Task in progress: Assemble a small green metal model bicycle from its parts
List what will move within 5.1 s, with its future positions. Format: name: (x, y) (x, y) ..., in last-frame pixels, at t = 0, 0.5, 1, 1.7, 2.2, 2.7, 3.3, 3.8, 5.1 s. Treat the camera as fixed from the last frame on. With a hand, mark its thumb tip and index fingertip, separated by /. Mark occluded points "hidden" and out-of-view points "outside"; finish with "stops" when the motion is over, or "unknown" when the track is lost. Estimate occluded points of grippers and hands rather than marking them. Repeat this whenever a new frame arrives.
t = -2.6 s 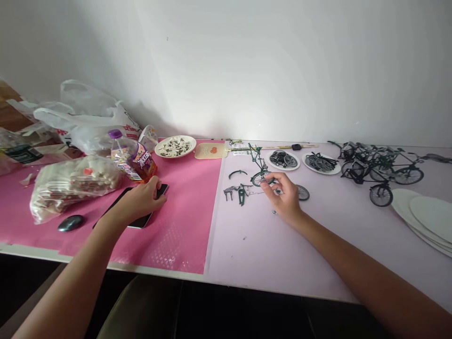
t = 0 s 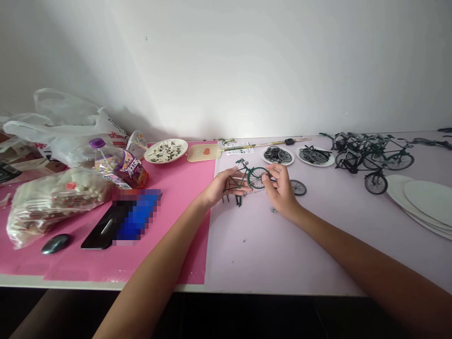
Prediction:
green model bicycle frame with front wheel: (247, 176) (245, 176) (245, 176) (218, 169) (211, 172) (210, 173) stops
left hand: (240, 166)/(246, 178) (235, 166)/(242, 172) (234, 169)/(239, 176) (208, 163)/(214, 166) (202, 168)/(206, 174) (200, 175)/(197, 178) (252, 178)/(251, 185) (249, 175)/(245, 182) (247, 174)/(244, 183)
right hand: (264, 176)/(267, 170) (265, 175)/(268, 170) (265, 175)/(268, 170) (249, 192)/(246, 193) (250, 191)/(245, 192) (258, 183)/(254, 183) (261, 180)/(255, 181) (257, 183)/(256, 181) (257, 183)/(256, 186)

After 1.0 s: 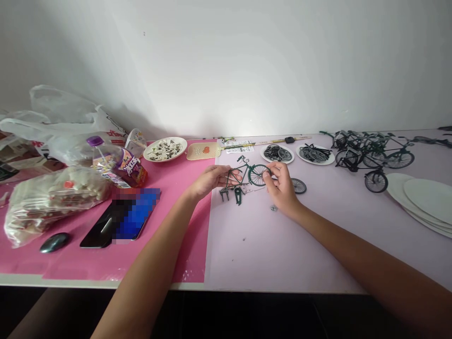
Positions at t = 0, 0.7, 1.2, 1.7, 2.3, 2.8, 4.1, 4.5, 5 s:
green model bicycle frame with front wheel: (244, 174) (218, 167) (210, 170) (209, 172) stops
small model bicycle handlebar: hidden hidden hidden (250, 176) (248, 181) (244, 181) (246, 182) (254, 188) (255, 192)
left hand: (233, 167)/(239, 174) (207, 161)/(213, 164) (202, 167)/(205, 172) (199, 173)/(196, 177) (251, 176)/(251, 184) (248, 173)/(245, 180) (246, 172)/(243, 181) (257, 179)/(252, 188) (260, 185)/(259, 189)
right hand: (264, 173)/(267, 169) (249, 190)/(245, 192) (249, 189)/(244, 190) (258, 181)/(254, 182) (261, 178)/(255, 180) (256, 182)/(255, 179) (257, 181)/(256, 185) (263, 176)/(262, 177) (260, 178)/(259, 181)

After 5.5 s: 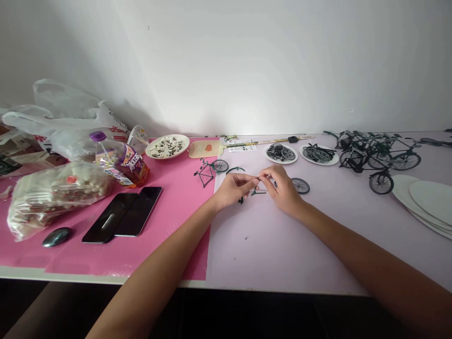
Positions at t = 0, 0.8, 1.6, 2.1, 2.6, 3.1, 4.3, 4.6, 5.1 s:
small model bicycle handlebar: (257, 189) (258, 189) (255, 183) (253, 183) (248, 183) stops
small dark screwdriver: hidden hidden hidden hidden (271, 178) (270, 169) (268, 174) stops
left hand: (262, 182)/(261, 186) (262, 182)/(259, 189) (260, 185)/(262, 187) (258, 183)/(259, 186) (255, 181)/(253, 181) stops
right hand: (262, 178)/(260, 181) (263, 177)/(259, 183) (261, 179)/(261, 181) (261, 178)/(262, 180) (269, 175)/(273, 183) (270, 170)/(267, 172) (267, 173)/(265, 176) (267, 173)/(264, 176) (264, 176)/(262, 174)

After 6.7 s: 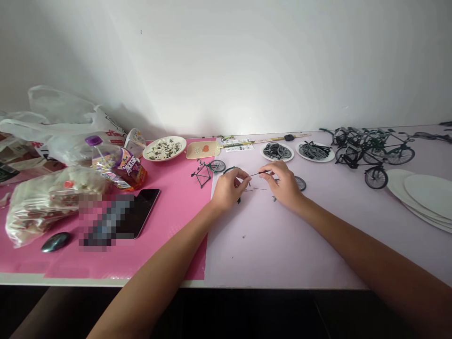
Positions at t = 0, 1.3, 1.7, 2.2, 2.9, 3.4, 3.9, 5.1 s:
small model bicycle handlebar: (248, 182) (249, 183) (250, 184) (242, 178) (236, 171) (236, 173) (238, 175) (250, 180)
left hand: (250, 179)/(247, 181) (252, 182)/(249, 185) (254, 183)/(250, 186) (244, 177)/(244, 168) (236, 172)/(234, 161) (238, 174)/(236, 163) (240, 174)/(238, 166) (246, 171)/(240, 168)
right hand: (262, 173)/(258, 175) (261, 176)/(261, 176) (261, 174)/(264, 181) (258, 175)/(259, 181) (249, 196)/(240, 179) (254, 188)/(243, 177) (253, 188)/(245, 183) (260, 175)/(262, 170)

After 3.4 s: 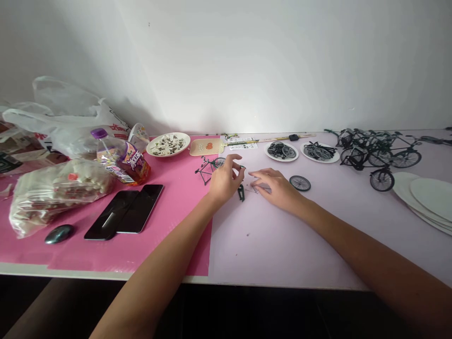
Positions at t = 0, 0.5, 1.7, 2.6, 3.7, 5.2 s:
small model bicycle handlebar: (241, 170) (242, 173) (255, 179) (254, 181) (256, 181) (257, 178)
left hand: (242, 171)/(240, 161) (244, 172)/(242, 164) (251, 170)/(244, 166) (251, 170)/(242, 163) (255, 170)/(245, 164) (267, 180)/(260, 192)
right hand: (258, 187)/(247, 176) (257, 186)/(249, 181) (264, 173)/(267, 169) (261, 176)/(262, 172) (263, 175)/(266, 174) (266, 172)/(268, 172)

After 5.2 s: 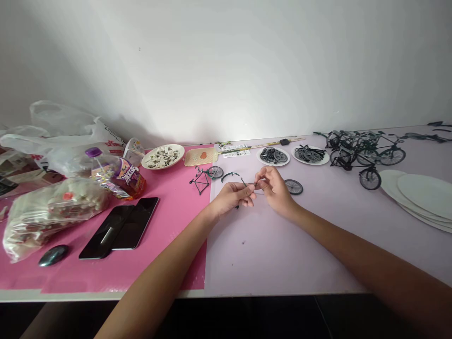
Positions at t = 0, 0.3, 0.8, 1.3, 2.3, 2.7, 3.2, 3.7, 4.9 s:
small model bicycle handlebar: (249, 186) (248, 185) (250, 187) (249, 187) (249, 186) (248, 186) (251, 190) (242, 187) (237, 184)
left hand: (259, 187)/(254, 198) (258, 186)/(254, 199) (259, 188)/(257, 198) (259, 187)/(255, 202) (260, 185)/(257, 200) (261, 188)/(259, 198) (257, 194)/(256, 203) (251, 189)/(251, 196) (241, 185)/(243, 183)

